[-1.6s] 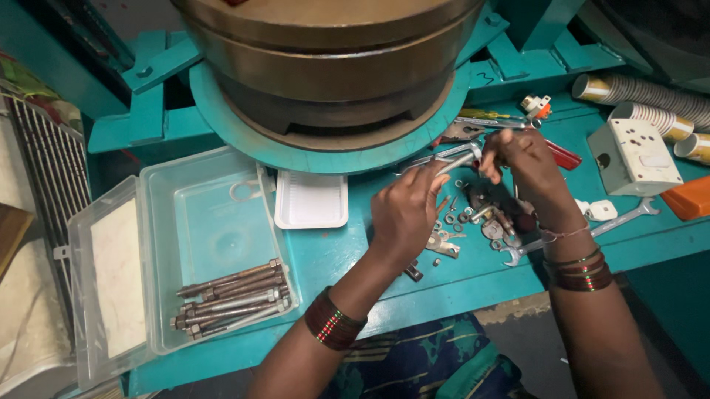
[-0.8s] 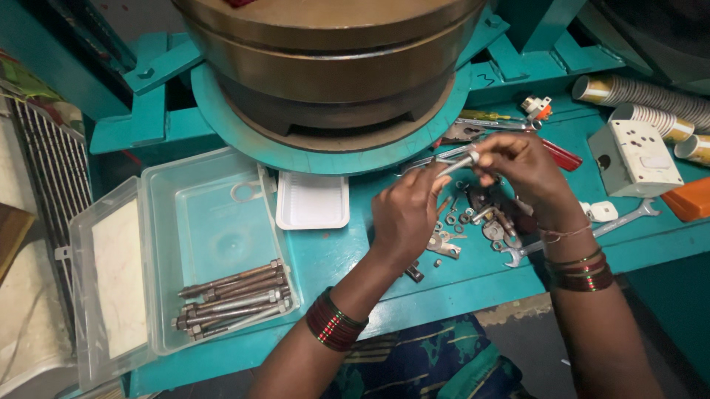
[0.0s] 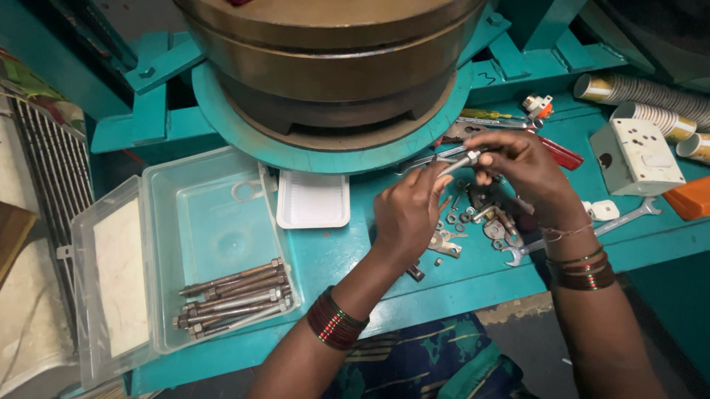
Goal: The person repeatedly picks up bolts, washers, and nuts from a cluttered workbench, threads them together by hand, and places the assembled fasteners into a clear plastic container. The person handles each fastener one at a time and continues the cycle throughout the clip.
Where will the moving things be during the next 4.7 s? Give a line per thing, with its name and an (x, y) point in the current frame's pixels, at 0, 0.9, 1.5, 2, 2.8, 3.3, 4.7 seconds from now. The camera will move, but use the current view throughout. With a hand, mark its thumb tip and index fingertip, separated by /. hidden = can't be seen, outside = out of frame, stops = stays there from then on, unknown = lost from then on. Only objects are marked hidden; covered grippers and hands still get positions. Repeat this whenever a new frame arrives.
long silver bolt: (455, 166) (456, 167) (457, 168) (458, 170) (455, 182) stops
silver hex nut: (473, 157) (465, 163) (464, 165) (462, 168) (457, 181) (456, 181) (449, 184)
left hand: (437, 185)/(442, 161) (435, 189)/(443, 162) (436, 190)/(444, 162) (442, 192)/(448, 167) (465, 193)/(437, 173) (455, 188)/(440, 163) (459, 183)/(445, 151)
right hand: (483, 160)/(470, 149) (479, 161)/(465, 156) (478, 158)/(477, 183) (471, 166)/(469, 178) (472, 178)/(460, 171) (471, 178)/(463, 171) (476, 177)/(469, 170)

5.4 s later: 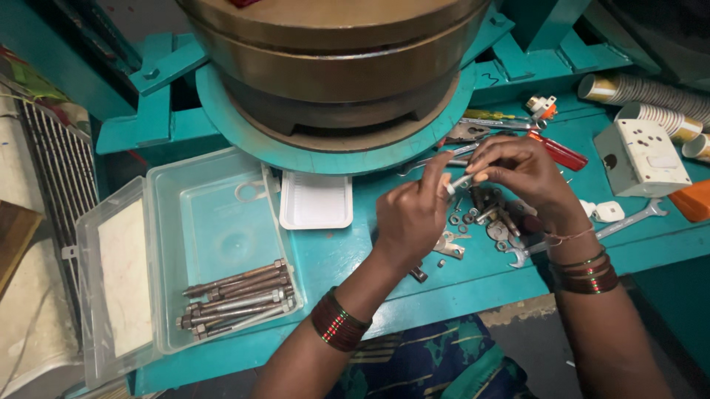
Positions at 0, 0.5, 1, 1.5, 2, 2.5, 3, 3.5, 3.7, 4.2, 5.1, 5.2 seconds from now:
left hand: (455, 183)/(447, 150) (466, 188)/(445, 150) (463, 191)/(449, 153) (459, 190)/(448, 154) (453, 181)/(444, 147) (463, 187)/(444, 148) (470, 193)/(447, 166) (465, 185)/(445, 170) (459, 181)/(440, 171) (466, 191)/(438, 167) (465, 185)/(441, 178) (463, 184)/(437, 181)
right hand: (480, 177)/(472, 170) (483, 173)/(476, 166) (484, 172)/(479, 165) (482, 172)/(477, 166) (482, 173)/(478, 166) (484, 168)/(481, 163) (485, 161)/(484, 159) stops

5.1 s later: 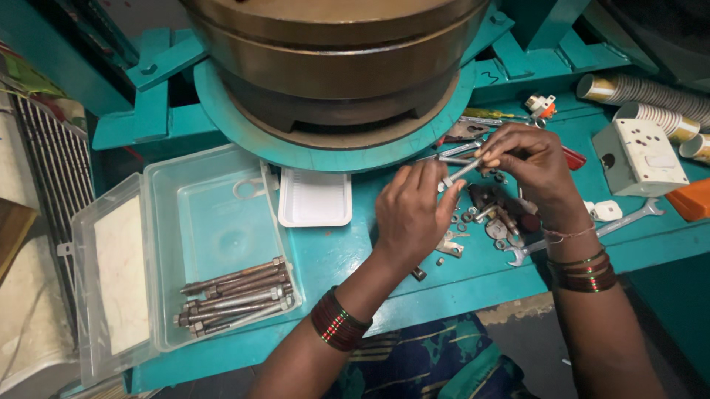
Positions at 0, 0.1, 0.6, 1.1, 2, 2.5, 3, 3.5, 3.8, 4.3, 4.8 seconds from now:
long silver bolt: (460, 174) (464, 173) (461, 174) (462, 173) (462, 174) (464, 177) (468, 173) (482, 151) (475, 167) (345, 223) (225, 307)
silver hex nut: (448, 182) (447, 182) (446, 180) (446, 181) (444, 184) (448, 190) hidden hidden hidden (325, 267) (204, 331)
left hand: (467, 183)/(443, 176) (465, 182)/(439, 179) (468, 183)/(439, 168) (465, 188)/(442, 170) (464, 184)/(443, 177) (467, 186)/(445, 189) (463, 188)/(457, 170) (467, 179)/(476, 162) (458, 205)/(462, 193) (287, 322)/(262, 280) (144, 332)/(143, 320)
right hand: (489, 159)/(488, 158) (490, 159)/(489, 158) (492, 158)/(492, 157) (490, 158)/(490, 157) (491, 161)/(491, 160) (489, 161)/(490, 161) (479, 173)/(471, 166) (490, 154)/(488, 151) (476, 165)/(465, 130) (341, 221)/(322, 197) (214, 315)/(220, 303)

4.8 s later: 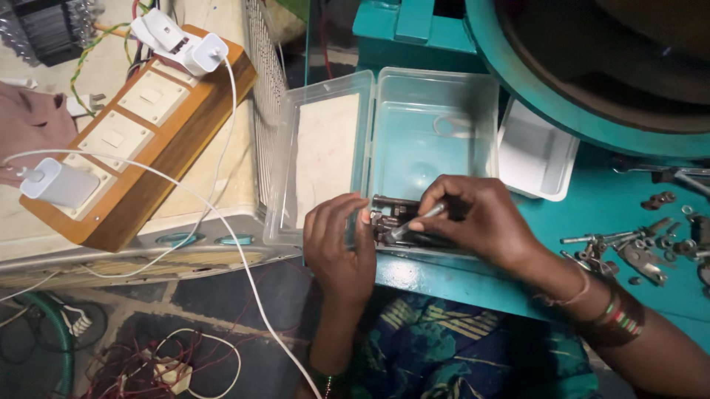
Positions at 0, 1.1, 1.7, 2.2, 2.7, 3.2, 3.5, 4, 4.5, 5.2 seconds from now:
long silver bolt: (417, 222) (402, 226) (418, 233) stops
silver hex nut: (397, 234) hidden (378, 230) stops
long silver bolt: hidden hidden hidden (699, 175) (699, 175) (699, 175) (699, 175) (708, 182) (700, 178) (642, 211)
left hand: (363, 210)/(362, 200) (361, 215)/(362, 204) (361, 213)/(361, 203) (602, 274)/(607, 260) (635, 261)/(648, 237) (668, 189)/(670, 178) (661, 184)/(691, 149) (678, 183)/(685, 171) (684, 178)/(694, 167) (692, 178)/(679, 189)
right hand: (416, 224)/(423, 215) (415, 227)/(409, 225) outside outside outside outside outside outside outside outside

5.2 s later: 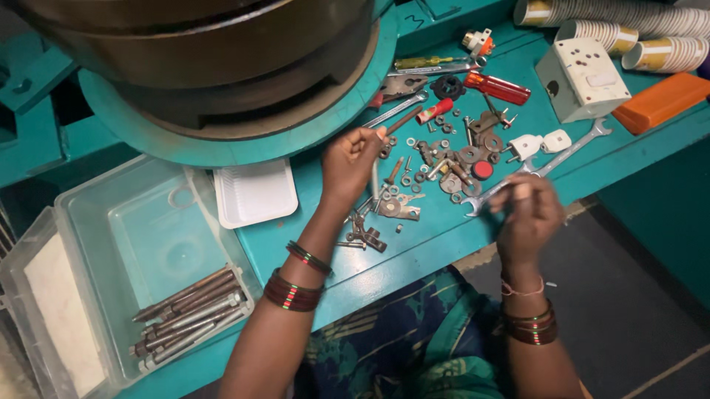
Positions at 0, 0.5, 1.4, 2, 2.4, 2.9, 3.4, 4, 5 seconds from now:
long silver bolt: (375, 175) (373, 187) (366, 170) (368, 169) (363, 166) (358, 162) (362, 161) (373, 140) (373, 136)
left hand: (383, 133)/(387, 142) (396, 139)/(402, 150) (368, 123)/(371, 125) (366, 122)/(368, 125) (356, 121)/(357, 118) (348, 123)/(349, 121) (354, 123)/(351, 125) (353, 125)/(353, 128) (359, 121)/(354, 118)
right hand: (519, 182)/(508, 182) (434, 228)/(438, 225) (483, 149)/(484, 120) (438, 230)/(445, 185) (439, 231)/(439, 193) (450, 199)/(454, 169) (459, 194)/(458, 176) (438, 156)/(440, 146) (409, 221)/(410, 202)

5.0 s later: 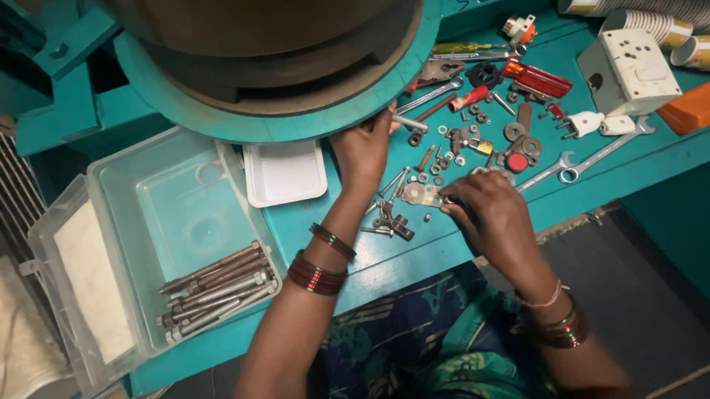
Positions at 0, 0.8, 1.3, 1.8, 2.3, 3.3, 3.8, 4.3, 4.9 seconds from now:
long silver bolt: (406, 122) (408, 123) (425, 128) (433, 127) (425, 120) (427, 115) stops
dark hex nut: hidden (443, 180) (456, 168) (469, 126) (455, 115) (459, 103) stops
left hand: (393, 105)/(386, 102) (397, 107)/(390, 100) (404, 119)/(407, 111) (409, 116)/(413, 110) (398, 111)/(402, 106) (412, 130)/(414, 113) stops
right hand: (441, 211)/(443, 191) (451, 184)/(438, 170) (460, 180)/(453, 159) (475, 136)/(470, 118) (459, 124)/(450, 106) (461, 109)/(451, 94) (485, 74)/(467, 101) (483, 81)/(463, 105) (468, 106)/(456, 93)

